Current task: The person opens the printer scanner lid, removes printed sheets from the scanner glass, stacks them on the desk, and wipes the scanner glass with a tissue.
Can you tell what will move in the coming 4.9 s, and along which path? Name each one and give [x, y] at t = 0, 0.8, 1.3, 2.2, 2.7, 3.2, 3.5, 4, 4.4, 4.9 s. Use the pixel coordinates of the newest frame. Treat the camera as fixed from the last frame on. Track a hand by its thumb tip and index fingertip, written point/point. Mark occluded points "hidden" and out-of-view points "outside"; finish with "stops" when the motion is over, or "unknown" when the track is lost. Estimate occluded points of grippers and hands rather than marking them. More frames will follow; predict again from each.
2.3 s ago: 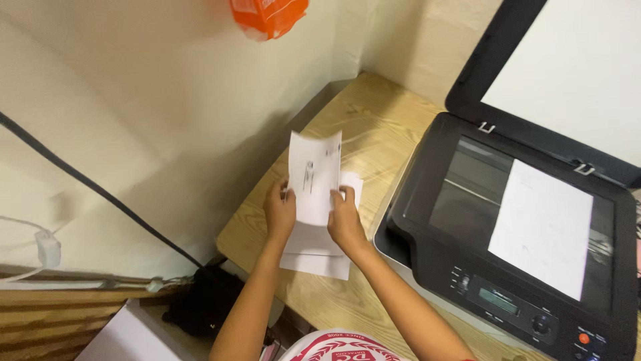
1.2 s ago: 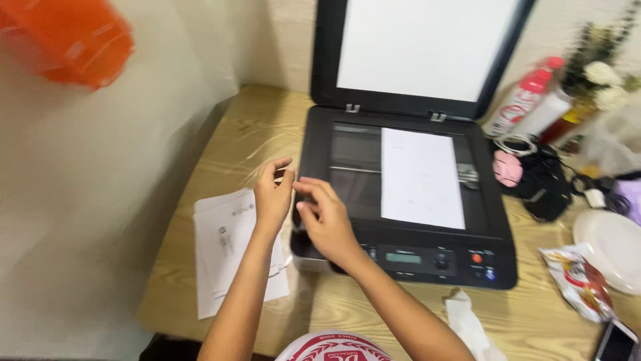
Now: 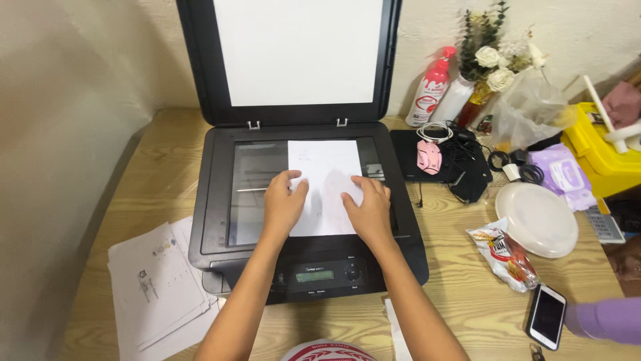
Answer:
white sheet with colored logos: [324, 188] [322, 186] [259, 183] [136, 261] [164, 281] [172, 283] [160, 293] [159, 304] stops
left hand: [305, 181]/[298, 173] [299, 186]/[291, 174] [220, 196]/[213, 180] [83, 278]/[72, 262] [120, 313]/[118, 298] [143, 301]/[137, 295] [136, 258]/[134, 250] [241, 223]/[242, 213] [361, 234]/[361, 223] [435, 257]/[435, 242]
right hand: [344, 196]/[354, 178] [338, 191]/[348, 166] [284, 193]/[286, 173] [133, 263]/[132, 248] [177, 303]/[179, 292] [183, 313]/[181, 296] [153, 312]/[149, 291] [288, 263]/[283, 251] [404, 252]/[403, 243] [465, 254]/[462, 247]

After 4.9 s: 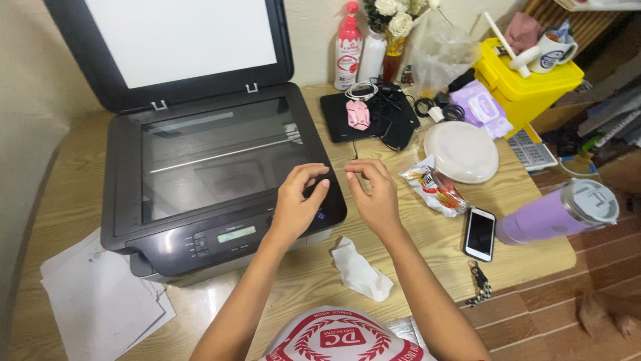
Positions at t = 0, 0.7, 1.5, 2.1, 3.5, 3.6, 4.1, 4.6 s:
white tissue: [361, 271] [361, 271] [357, 268] [373, 253] [255, 162] [254, 161] [254, 172] [259, 173]
left hand: [325, 182]/[325, 169] [374, 214]/[377, 198] [338, 262]/[350, 241] [358, 267]/[366, 253] [220, 153]/[212, 143] [221, 152]/[213, 142] [232, 156]/[225, 142] [228, 155]/[224, 143]
right hand: [350, 174]/[348, 169] [377, 210]/[380, 202] [365, 265]/[374, 243] [378, 243]/[378, 238] [263, 142]/[257, 139] [265, 140]/[256, 139] [261, 144]/[253, 146] [262, 145]/[257, 134]

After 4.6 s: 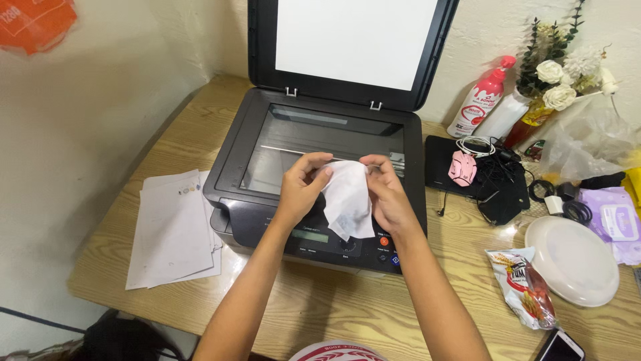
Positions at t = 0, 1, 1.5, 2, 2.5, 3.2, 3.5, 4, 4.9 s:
white tissue: [348, 198] [350, 190] [348, 190] [346, 187] [350, 199] [351, 200] [351, 200] [358, 199] [397, 208]
left hand: [329, 171]/[330, 157] [327, 174]/[320, 150] [320, 170]/[318, 151] [332, 185]/[334, 175] [342, 196]/[338, 193] [329, 173]/[328, 154] [328, 169]/[328, 160] [331, 169]/[329, 164] [389, 170]/[387, 166]
right hand: [364, 174]/[364, 162] [363, 181]/[369, 157] [376, 177]/[380, 166] [357, 195]/[355, 180] [358, 203]/[360, 200] [365, 164]/[362, 155] [359, 165]/[360, 162] [367, 163]/[367, 158] [415, 173]/[421, 172]

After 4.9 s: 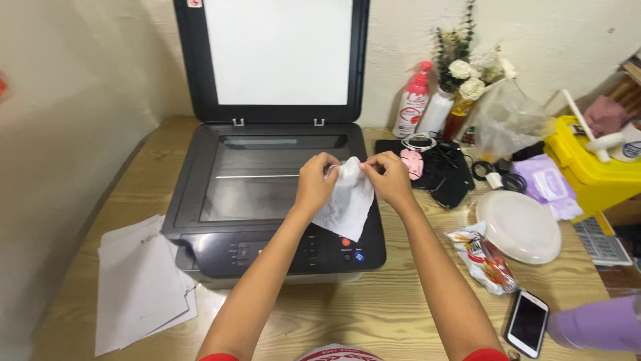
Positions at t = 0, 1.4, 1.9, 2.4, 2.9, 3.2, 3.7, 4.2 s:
white tissue: [348, 200] [325, 189] [307, 192] [306, 194] [319, 178] [312, 186] [275, 175] [302, 168]
left hand: [338, 169]/[335, 166] [306, 157]/[303, 155] [300, 185]/[296, 172] [298, 191]/[298, 170] [260, 178]/[258, 165] [212, 172]/[210, 162] [190, 177]/[188, 166] [183, 179]/[181, 167]
right hand: [362, 168]/[367, 166] [328, 165]/[326, 152] [312, 189]/[313, 181] [302, 194]/[304, 168] [312, 181]/[318, 155] [302, 194]/[311, 164] [268, 178]/[275, 153] [297, 169]/[300, 151]

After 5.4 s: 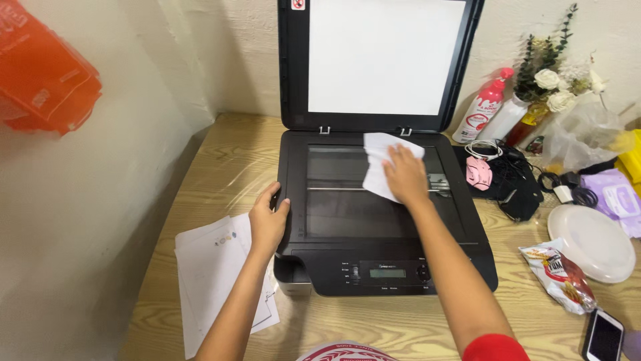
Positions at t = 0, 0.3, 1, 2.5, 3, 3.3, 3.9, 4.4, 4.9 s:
white tissue: [388, 165] [414, 186] [390, 187] [352, 163] [320, 172] [322, 199] [343, 254] [423, 237] [415, 228]
right hand: [385, 163]/[392, 148] [412, 179]/[424, 172] [389, 183]/[398, 170] [355, 159]/[352, 145] [320, 169]/[313, 156] [320, 198]/[312, 181] [347, 257]/[330, 239] [429, 224]/[422, 219] [409, 221]/[424, 211]

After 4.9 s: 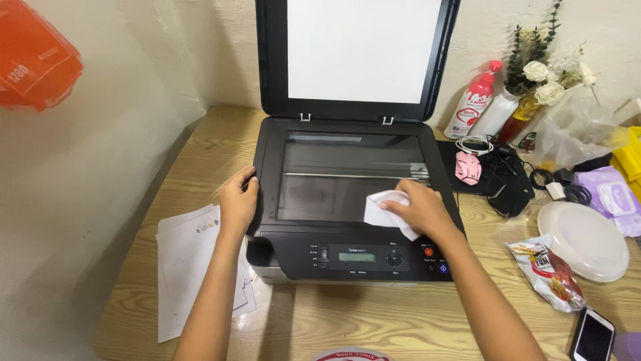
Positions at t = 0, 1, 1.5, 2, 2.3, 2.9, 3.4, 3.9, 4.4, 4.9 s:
white tissue: [389, 212] [375, 200] [352, 170] [329, 212] [375, 220] [407, 174] [401, 137] [364, 135] [307, 133] [286, 136]
right hand: [382, 205]/[399, 195] [384, 200]/[382, 184] [352, 172]/[360, 166] [330, 210]/[329, 206] [378, 217]/[375, 211] [413, 175]/[412, 169] [405, 137]/[406, 133] [367, 135]/[368, 129] [312, 134]/[309, 129] [292, 138]/[286, 134]

